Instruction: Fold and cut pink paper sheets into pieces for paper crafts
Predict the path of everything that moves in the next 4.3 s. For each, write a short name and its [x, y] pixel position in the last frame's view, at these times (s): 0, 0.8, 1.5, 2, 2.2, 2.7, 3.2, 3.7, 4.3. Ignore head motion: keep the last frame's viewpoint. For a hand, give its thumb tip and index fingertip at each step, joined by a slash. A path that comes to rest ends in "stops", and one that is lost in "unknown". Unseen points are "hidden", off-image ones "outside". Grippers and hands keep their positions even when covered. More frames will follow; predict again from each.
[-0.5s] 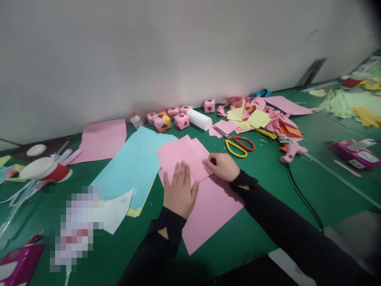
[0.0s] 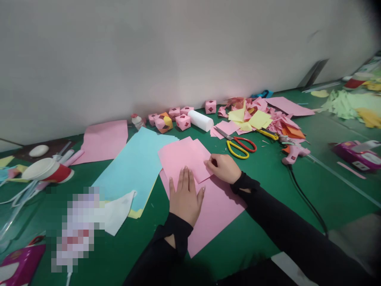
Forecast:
left hand: [202, 186]/[192, 170] [202, 186]/[191, 170] [205, 193]/[194, 177] [205, 193]/[193, 177] [206, 194]/[193, 177] [206, 191]/[195, 172] [211, 193]/[200, 173] [212, 195]/[201, 178] [212, 194]/[199, 173]
right hand: [206, 161]/[211, 168] [205, 162]/[213, 169] [209, 165]/[214, 170] [211, 165]/[216, 170] [212, 166]/[216, 171] [209, 163]/[216, 169] [201, 159]/[205, 162] [193, 170]/[198, 172] [214, 149]/[218, 160]

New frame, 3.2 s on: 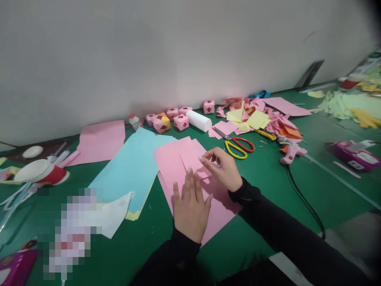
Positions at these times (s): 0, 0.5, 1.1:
right hand: [199, 160]/[203, 163] [191, 171]/[196, 173] [212, 149]/[216, 161]

